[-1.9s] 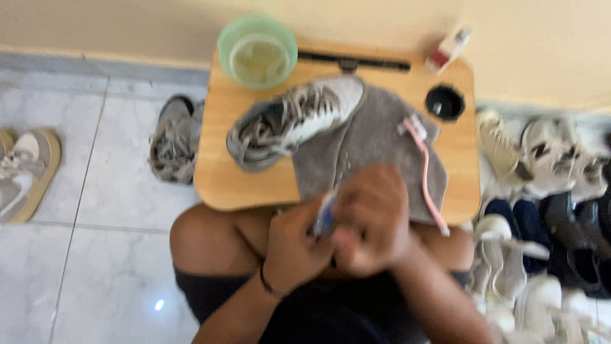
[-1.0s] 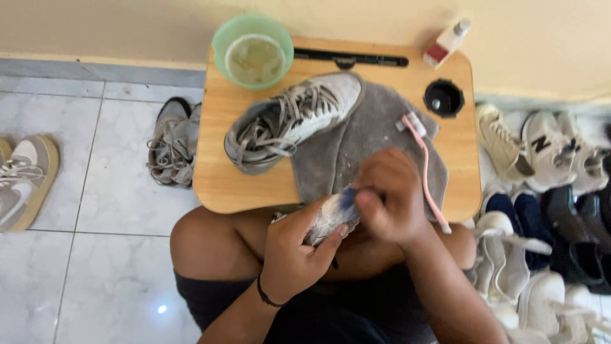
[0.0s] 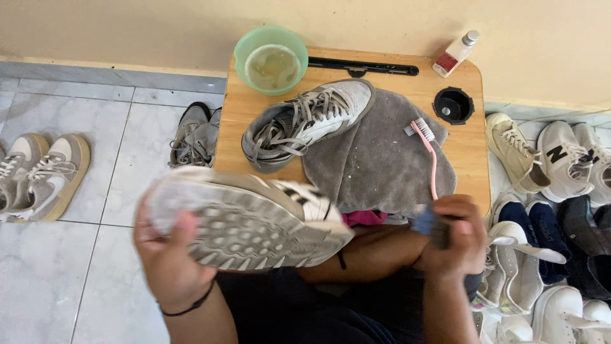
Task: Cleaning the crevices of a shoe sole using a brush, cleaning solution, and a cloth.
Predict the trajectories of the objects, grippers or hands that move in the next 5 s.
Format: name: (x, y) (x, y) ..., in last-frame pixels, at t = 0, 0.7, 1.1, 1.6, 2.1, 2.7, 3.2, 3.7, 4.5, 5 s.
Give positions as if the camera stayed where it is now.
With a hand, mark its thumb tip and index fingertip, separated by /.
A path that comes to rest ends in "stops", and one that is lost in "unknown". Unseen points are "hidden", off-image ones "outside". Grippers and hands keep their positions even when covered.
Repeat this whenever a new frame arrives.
white sneaker with black stripes: (248, 220) (332, 177) (328, 179) (336, 179) (341, 176) (345, 176) (345, 179) (348, 175) (349, 166) (337, 170)
scrub brush with blue bristles: (432, 226) (380, 191) (333, 203) (374, 180) (314, 222) (339, 217) (351, 207) (392, 159) (341, 199) (345, 181)
left hand: (191, 217)/(174, 180) (279, 193)/(256, 182) (270, 198)/(262, 182) (281, 199)/(273, 187) (294, 207)/(282, 193) (303, 211)/(289, 193) (302, 211)/(291, 196) (307, 209)/(290, 190) (310, 211)/(293, 190) (292, 200)/(280, 181)
right hand: (463, 226)/(437, 212) (395, 186)/(386, 184) (330, 200)/(336, 209) (380, 170)/(383, 181) (303, 228)/(313, 228) (352, 196)/(351, 201) (360, 201)/(362, 210) (397, 160)/(394, 171) (356, 176)/(356, 186) (352, 171)/(358, 183)

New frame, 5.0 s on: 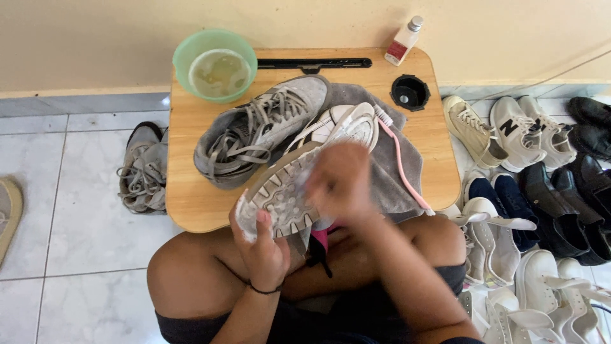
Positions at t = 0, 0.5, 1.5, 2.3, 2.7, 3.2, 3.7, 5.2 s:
white sneaker with black stripes: (305, 172) (308, 167) (306, 183) (310, 186) (315, 175) (331, 184) (353, 171) (344, 169)
scrub brush with blue bristles: (315, 183) (369, 51) (195, 60) (206, 56) (230, 79) (377, 174) (335, 215) (324, 210)
left hand: (260, 213)/(246, 193) (242, 210)/(235, 187) (256, 200)/(256, 184) (255, 203)/(255, 185) (277, 206)/(261, 185) (293, 216)/(274, 179) (317, 223)/(303, 187) (311, 217)/(298, 184)
right hand: (321, 171)/(329, 183) (373, 56)/(376, 42) (185, 70)/(207, 68) (191, 68)/(204, 48) (217, 74)/(229, 76) (371, 160)/(379, 170) (330, 200)/(339, 207) (320, 197)/(326, 206)

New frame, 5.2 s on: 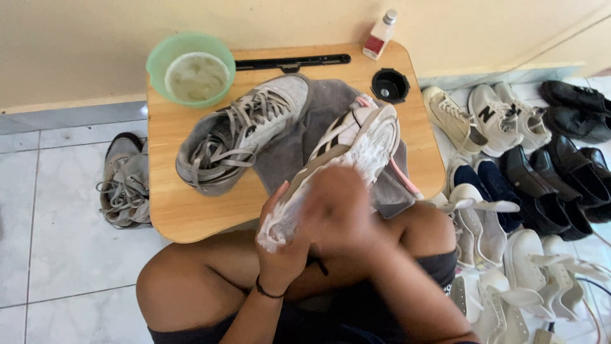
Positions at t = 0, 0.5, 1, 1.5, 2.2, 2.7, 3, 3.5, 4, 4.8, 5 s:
white sneaker with black stripes: (332, 167) (333, 179) (334, 164) (318, 175) (315, 167) (319, 164) (312, 164) (316, 165) (317, 159) (327, 159) (322, 157)
scrub brush with blue bristles: (315, 210) (358, 172) (321, 212) (373, 127) (350, 164) (395, 104) (370, 136) (382, 123) (341, 163) (347, 192) (322, 219)
left hand: (302, 218)/(287, 186) (321, 224)/(296, 190) (312, 217)/(284, 186) (292, 209)/(272, 182) (281, 205)/(263, 181) (285, 205)/(263, 180) (278, 202)/(258, 180) (283, 203)/(262, 179) (284, 197)/(263, 176) (296, 204)/(275, 178) (291, 201)/(270, 178)
right hand: (310, 198)/(317, 206) (351, 162)/(358, 173) (325, 194)/(335, 199) (372, 124)/(372, 136) (349, 152)/(356, 157) (383, 101)/(389, 114) (364, 136)/(368, 144) (371, 123)/(374, 133) (341, 154)/(353, 161) (338, 181)/(347, 191) (323, 206)/(331, 216)

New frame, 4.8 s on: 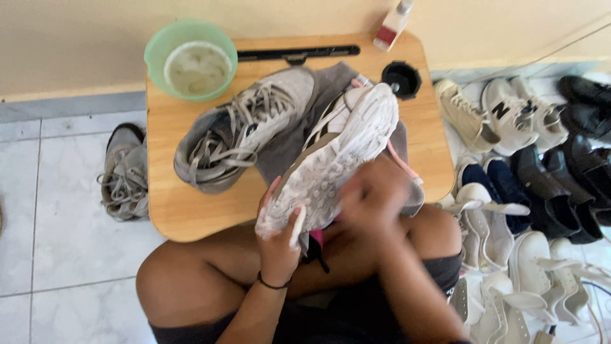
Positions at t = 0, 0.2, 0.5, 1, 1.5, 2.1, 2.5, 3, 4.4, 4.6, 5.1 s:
white sneaker with black stripes: (330, 159) (325, 157) (332, 154) (318, 159) (315, 156) (316, 155) (315, 159) (340, 161) (344, 143) (337, 150) (342, 139)
scrub brush with blue bristles: (349, 196) (322, 224) (311, 225) (367, 93) (381, 103) (368, 132) (346, 147) (377, 177) (340, 219) (357, 203) (314, 254)
left hand: (297, 205)/(275, 177) (292, 203)/(270, 176) (298, 206)/(277, 177) (280, 201)/(266, 176) (270, 198)/(253, 177) (284, 200)/(264, 175) (283, 202)/(265, 176) (288, 196)/(281, 170) (310, 182)/(304, 168) (294, 187)/(295, 175) (319, 179)/(308, 168)
right hand: (341, 184)/(350, 194) (324, 210)/(332, 220) (313, 201)/(322, 210) (362, 87)/(368, 93) (379, 88)/(385, 100) (362, 131)/(367, 141) (340, 146)/(349, 150) (368, 169)/(373, 183) (339, 210)/(349, 215) (346, 207)/(352, 208) (310, 246)/(325, 245)

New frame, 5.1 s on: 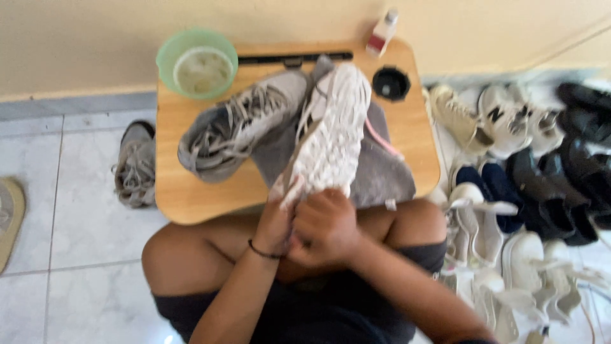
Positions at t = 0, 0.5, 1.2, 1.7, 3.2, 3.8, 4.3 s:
white sneaker with black stripes: (329, 139) (327, 141) (323, 143) (316, 138) (302, 149) (303, 142) (305, 145)
scrub brush with blue bristles: (300, 237) (348, 149) (335, 137) (299, 190) (321, 96) (340, 74) (349, 93)
left hand: (307, 173)/(301, 165) (299, 177)/(301, 164) (290, 177)/(294, 165) (289, 184)/(291, 168) (294, 186)/(285, 161) (289, 187)/(270, 151) (288, 186)/(271, 151)
right hand: (296, 229)/(310, 230) (339, 157)/(345, 163) (318, 142)/(334, 151) (294, 171)/(308, 174) (318, 87)/(329, 88) (323, 82)/(333, 86) (331, 97)/(343, 102)

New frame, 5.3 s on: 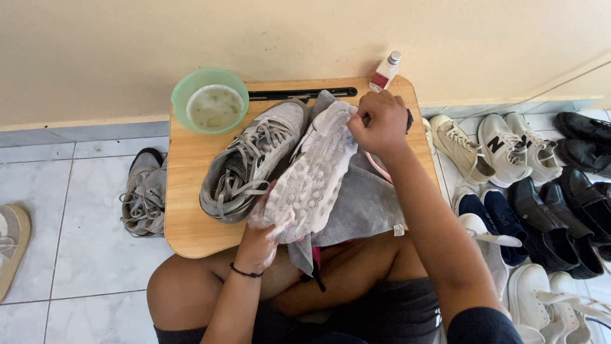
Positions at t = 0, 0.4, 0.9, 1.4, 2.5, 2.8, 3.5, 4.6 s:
white sneaker with black stripes: (313, 174) (315, 171) (311, 175) (310, 169) (314, 169) (316, 162) (311, 173) (315, 165)
scrub brush with blue bristles: (362, 120) (348, 149) (340, 116) (331, 91) (357, 120) (290, 221) (334, 113) (371, 191)
right hand: (342, 124)/(355, 130) (339, 155)/(348, 155) (327, 117)/(339, 121) (321, 90)/(333, 93) (343, 121)/(355, 126) (282, 213)/(296, 210) (320, 115)/(336, 118) (359, 186)/(367, 191)

